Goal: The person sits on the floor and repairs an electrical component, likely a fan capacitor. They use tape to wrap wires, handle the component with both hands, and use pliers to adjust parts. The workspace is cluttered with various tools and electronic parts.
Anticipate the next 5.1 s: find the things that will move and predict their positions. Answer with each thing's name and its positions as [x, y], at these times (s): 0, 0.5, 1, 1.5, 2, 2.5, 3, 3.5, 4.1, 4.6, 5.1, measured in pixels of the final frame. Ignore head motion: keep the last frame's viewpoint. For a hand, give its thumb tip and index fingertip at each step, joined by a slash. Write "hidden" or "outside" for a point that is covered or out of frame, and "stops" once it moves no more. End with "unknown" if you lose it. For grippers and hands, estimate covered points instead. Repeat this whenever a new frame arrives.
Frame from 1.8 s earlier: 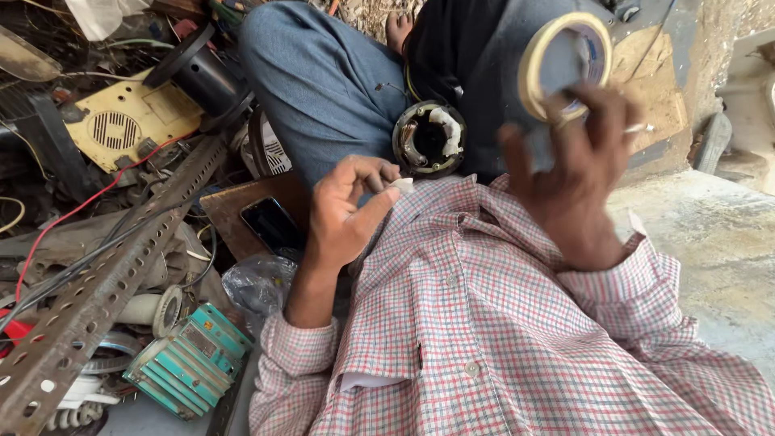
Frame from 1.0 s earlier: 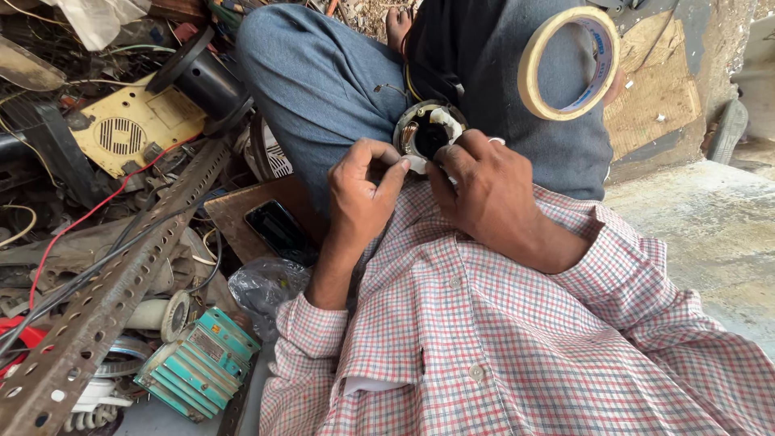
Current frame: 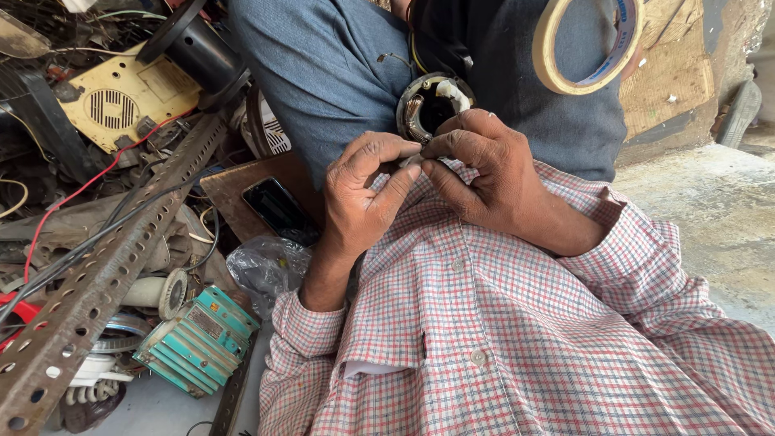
round motor stator: [435, 105] [435, 105] [446, 111] [470, 107] [475, 101] [470, 97] [466, 90] [476, 96] [487, 94] [504, 97] [463, 98]
small piece of masking tape: [414, 161] [395, 191] [428, 144] [445, 138] [443, 134] [435, 127] [432, 132] [430, 129] [429, 125] [437, 130] [435, 133]
small piece of masking tape: hidden hidden [468, 121] hidden hidden hidden hidden [507, 75] [508, 78] [511, 81] [479, 108]
left hand: [415, 165]/[408, 145] [393, 186]/[390, 182] [421, 136]/[416, 113] [434, 132]/[432, 100] [425, 127]/[418, 104] [432, 138]/[440, 120] [420, 129]/[430, 109] [435, 138]/[437, 123] [437, 132]/[443, 127] [431, 140]/[432, 121] [435, 143]/[436, 116]
right hand: [424, 170]/[428, 153] [492, 104]/[492, 108] [463, 134]/[469, 103] [455, 142]/[471, 88] [455, 136]/[472, 83] [439, 146]/[450, 92] [445, 145]/[447, 92] [487, 109]/[512, 62] [487, 111]/[513, 65] [493, 112]/[518, 67] [483, 121]/[485, 108]

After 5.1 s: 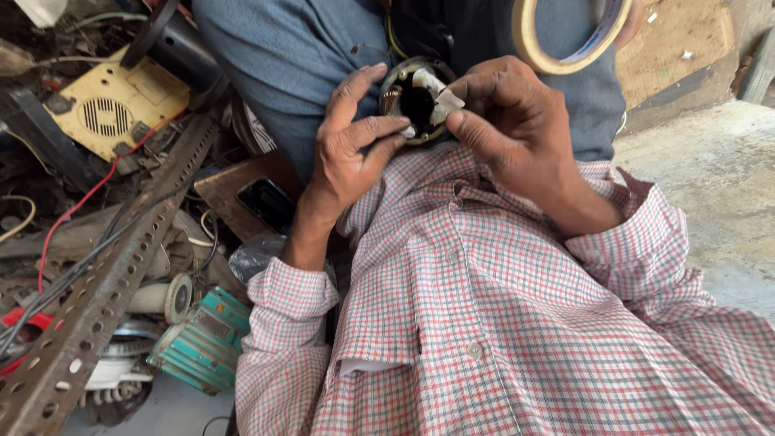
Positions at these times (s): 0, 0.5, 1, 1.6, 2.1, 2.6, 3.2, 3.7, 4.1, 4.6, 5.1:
round motor stator: [419, 99] [389, 119] [389, 119] [389, 119] [403, 126] [406, 126] [405, 124] [406, 129] [410, 126] [404, 120] [406, 116]
small piece of masking tape: [446, 104] [390, 116] [382, 105] [385, 103] [392, 97] [392, 101] stops
left hand: [411, 140]/[408, 112] [390, 120]/[357, 76] [371, 110]/[335, 77] [382, 111]/[347, 92] [383, 116]/[360, 93] [391, 109]/[380, 118] [380, 104]/[375, 118] [386, 112]/[376, 109] [393, 118]/[379, 120] [360, 109]/[355, 94] [393, 112]/[390, 97]
right hand: [451, 118]/[452, 104] [406, 123]/[400, 103] [420, 93]/[410, 59] [402, 103]/[409, 83] [396, 91]/[407, 72] [395, 90]/[408, 74] [395, 89]/[405, 73] [397, 93]/[395, 83] [401, 108]/[391, 99] [417, 99]/[409, 85] [410, 111]/[403, 93]

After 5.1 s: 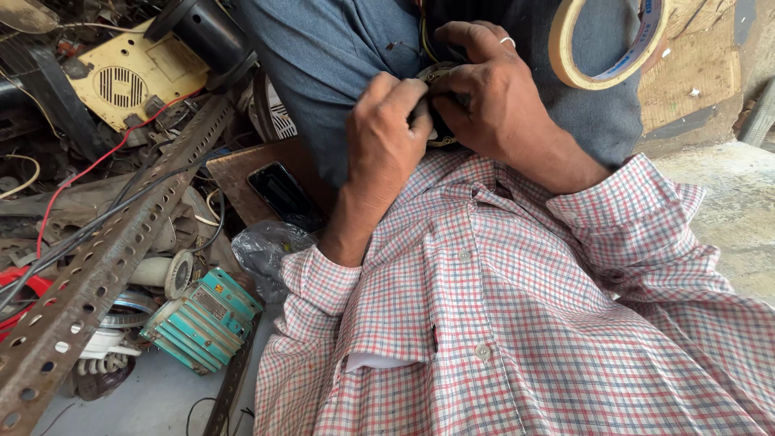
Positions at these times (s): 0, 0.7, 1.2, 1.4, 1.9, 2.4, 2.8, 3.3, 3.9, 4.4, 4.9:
masking tape roll: [609, 33] [609, 33] [609, 33] [619, 19] [505, 113] [512, 125] [515, 136] [529, 112] [552, 101] [550, 95] [542, 98]
round motor stator: [438, 104] [449, 103] [454, 101] [461, 92] stops
left hand: [420, 103]/[419, 87] [407, 94]/[408, 79] [432, 88]/[422, 70] [414, 83]/[404, 58] [503, 104]/[519, 58] [523, 138]/[538, 95] [511, 135]/[516, 86] [523, 152]/[522, 98] [527, 152]/[543, 116] [523, 137]/[509, 97] [509, 130]/[505, 72]
right hand: [438, 103]/[433, 84] [461, 108]/[462, 81] [550, 81]/[585, 49] [577, 70]/[601, 64] [545, 175]/[532, 154] [537, 209]/[523, 166] [552, 219]/[533, 185] [549, 192]/[534, 158] [518, 177]/[536, 120] [520, 167]/[535, 105] [512, 172]/[520, 117]

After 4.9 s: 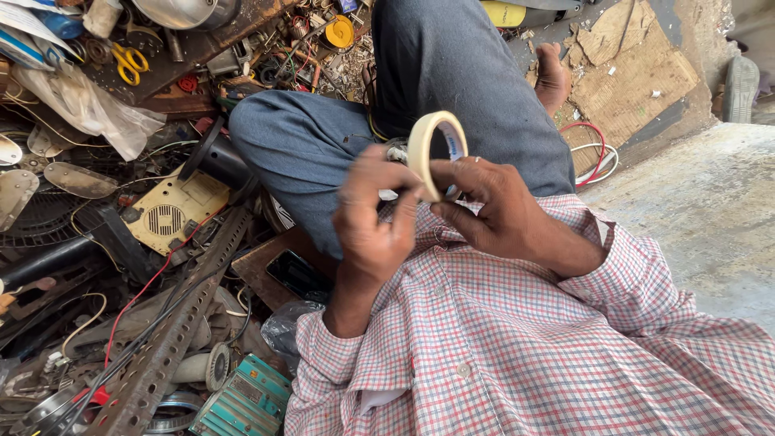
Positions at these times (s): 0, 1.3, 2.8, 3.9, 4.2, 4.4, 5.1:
masking tape roll: [437, 156] [431, 150] [434, 155] [490, 82] stops
round motor stator: [395, 157] [395, 157] [395, 157] [395, 157] [395, 157] [395, 157] [380, 169]
small piece of masking tape: hidden hidden [426, 215] [374, 211] [373, 207] [369, 193] [362, 191]
left hand: [418, 183]/[391, 150] [416, 177]/[388, 157] [423, 216]/[399, 206] [372, 219]/[351, 192] [370, 213]/[352, 187] [366, 198]/[350, 172] [355, 195]/[347, 165]
right hand: [435, 212]/[423, 173] [439, 197]/[424, 154] [452, 195]/[443, 187] [389, 213]/[389, 198] [383, 213]/[385, 191] [386, 203]/[381, 185] [385, 220]/[373, 202]

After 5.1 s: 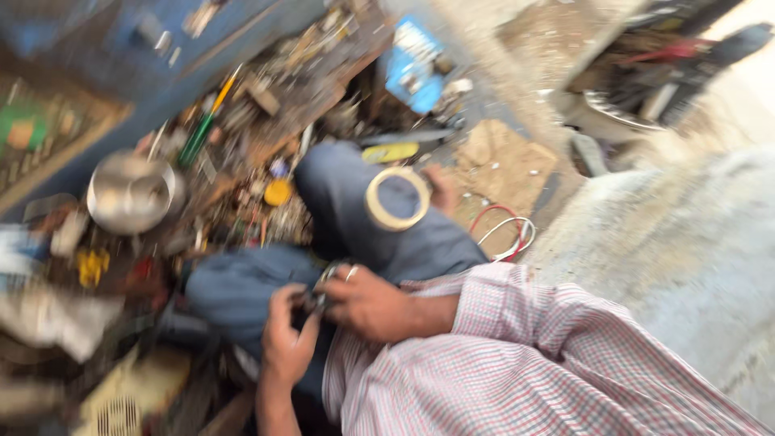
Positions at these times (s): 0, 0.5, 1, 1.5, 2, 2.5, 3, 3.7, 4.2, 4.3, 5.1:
left hand: [314, 314]/[300, 289] [310, 308]/[292, 283] [312, 305]/[291, 281] [295, 315]/[285, 305] [297, 318]/[291, 313] [313, 309]/[307, 301] [306, 305]/[308, 293] [312, 301]/[308, 305] [309, 317]/[310, 311] [315, 318]/[314, 309] [324, 296]/[315, 299]
right hand: [342, 326]/[328, 314] [337, 331]/[328, 319] [340, 334]/[330, 319] [339, 330]/[331, 316] [341, 309]/[331, 299] [331, 319]/[323, 305] [329, 317]/[320, 303] [331, 323]/[322, 307] [326, 323]/[313, 305] [328, 321]/[314, 304] [319, 294]/[312, 289]

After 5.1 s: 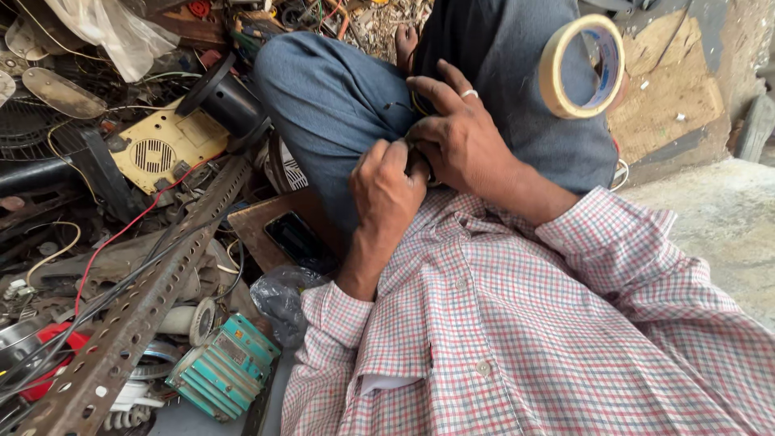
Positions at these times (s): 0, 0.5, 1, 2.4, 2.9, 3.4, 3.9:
round motor stator: [420, 155] [429, 155] [433, 157] stops
left hand: [418, 155]/[406, 152] [416, 184]/[419, 167] [416, 179]/[415, 175] [430, 175]/[393, 119] [427, 140]/[428, 122] [437, 139]/[434, 127] [433, 178]/[429, 111]
right hand: [417, 151]/[412, 141] [425, 151]/[415, 139] [421, 156]/[414, 142] [510, 165]/[522, 131] [497, 152]/[519, 141] [449, 169]/[452, 135] [460, 196]/[477, 165]

